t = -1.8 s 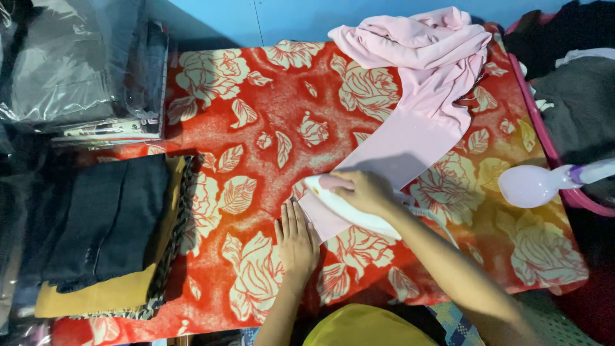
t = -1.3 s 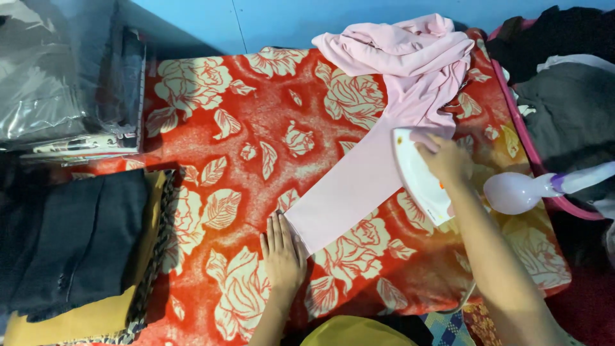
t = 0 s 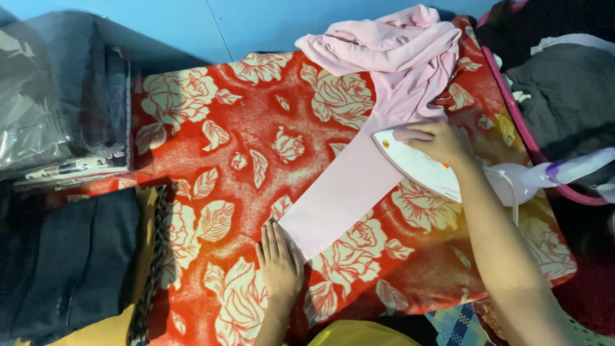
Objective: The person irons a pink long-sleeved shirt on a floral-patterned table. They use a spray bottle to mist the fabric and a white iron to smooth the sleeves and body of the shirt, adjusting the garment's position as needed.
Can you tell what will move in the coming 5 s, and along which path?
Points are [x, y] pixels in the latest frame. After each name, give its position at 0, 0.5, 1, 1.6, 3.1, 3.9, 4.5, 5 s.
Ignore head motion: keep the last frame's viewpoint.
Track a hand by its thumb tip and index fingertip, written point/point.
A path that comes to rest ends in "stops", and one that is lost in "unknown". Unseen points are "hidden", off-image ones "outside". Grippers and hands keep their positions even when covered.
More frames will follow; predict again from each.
white and pink iron: [425, 163] [412, 155] [402, 157] [383, 171] [324, 236] [362, 213] [438, 174] [423, 164]
right hand: [406, 144]/[410, 126] [393, 134]/[395, 121] [382, 140]/[380, 123] [367, 147]/[367, 132] [298, 218]/[298, 197] [347, 201]/[345, 180] [428, 146]/[434, 137] [407, 143]/[410, 128]

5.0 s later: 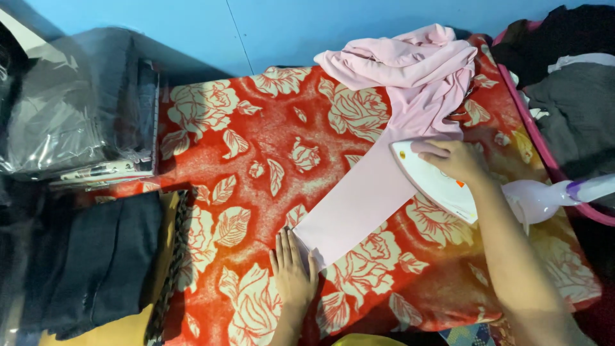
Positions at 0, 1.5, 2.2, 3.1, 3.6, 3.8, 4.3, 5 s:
white and pink iron: [438, 178] [368, 205] [332, 249] [466, 198] [445, 179] [439, 171] [435, 169] [382, 217]
right hand: [422, 157]/[425, 141] [353, 177]/[357, 164] [313, 226]/[314, 206] [455, 167]/[460, 159] [431, 152]/[435, 140] [422, 145]/[427, 131] [412, 147]/[411, 135] [359, 196]/[357, 178]

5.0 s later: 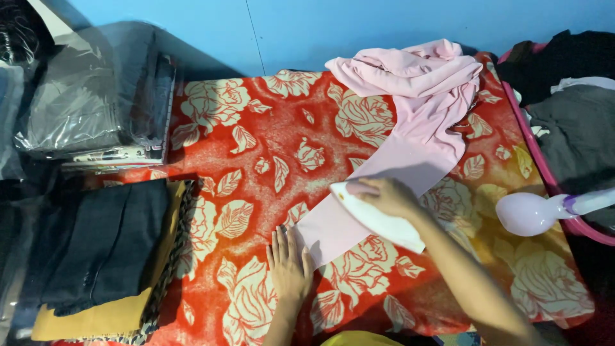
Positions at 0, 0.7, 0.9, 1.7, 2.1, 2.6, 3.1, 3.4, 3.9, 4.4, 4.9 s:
pink long-sleeved shirt: [419, 123] [419, 123] [419, 123] [412, 124] [315, 177] [307, 203] [361, 249] [411, 271] [370, 156] [395, 16] [390, 156]
white and pink iron: [378, 214] [449, 199] [475, 227] [478, 234] stops
left hand: [306, 250]/[288, 228] [305, 249]/[285, 230] [307, 248]/[286, 228] [301, 243]/[276, 226] [269, 233]/[269, 221] [266, 220]/[272, 224] [293, 235]/[309, 236] [301, 212]/[313, 211] [260, 154]/[258, 153] [251, 80]/[220, 71] [269, 198]/[251, 188]
right hand: [357, 196]/[355, 179] [439, 162]/[448, 162] [465, 188]/[468, 192] [448, 83]/[458, 89] [339, 236]/[329, 236] [329, 254]/[330, 256] [363, 218]/[355, 272] [508, 243]/[545, 269] [481, 85]/[481, 84] unknown

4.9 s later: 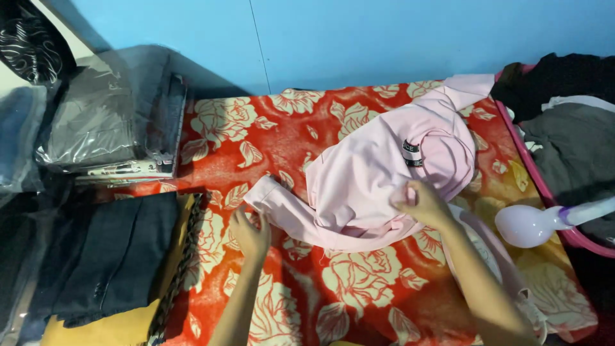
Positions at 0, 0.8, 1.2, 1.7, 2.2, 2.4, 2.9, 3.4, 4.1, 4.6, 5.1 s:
pink long-sleeved shirt: [384, 173] [378, 152] [373, 131] [380, 116] [382, 64] [414, 133] [407, 159] [407, 160] [398, 154] [401, 147] [401, 147]
left hand: [267, 213]/[250, 203] [230, 215]/[224, 216] [178, 166]/[179, 170] [174, 125]/[180, 134] [144, 146]/[149, 149] [252, 253]/[249, 249] [274, 253]/[271, 238] [270, 258]/[274, 247] [224, 236]/[225, 243] [288, 245]/[279, 222] [302, 246]/[283, 220]
right hand: [395, 204]/[408, 186] [412, 156]/[421, 157] [474, 60]/[469, 65] [476, 24]/[477, 28] [538, 21]/[549, 16] [479, 139]/[495, 129] [269, 279]/[290, 263] [284, 282]/[291, 278] [335, 237]/[345, 231] [300, 241]/[295, 218] [394, 195]/[401, 171]

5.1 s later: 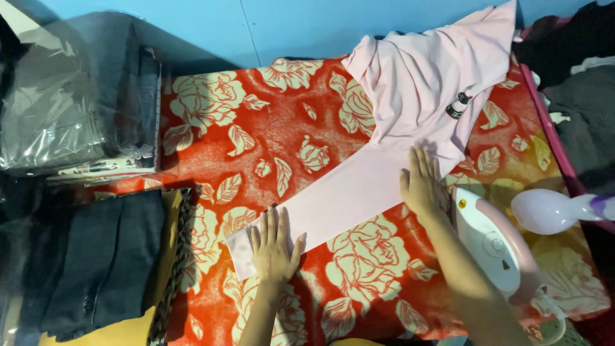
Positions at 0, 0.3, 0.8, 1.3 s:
lilac spray bottle: [553, 210] [553, 210] [605, 244] [427, 309]
left hand: [303, 237]/[281, 209] [295, 236]/[271, 213] [279, 248]/[251, 228] [249, 255]/[230, 242]
right hand: [403, 176]/[412, 150] [553, 194]/outside outside [401, 247]/[399, 229]

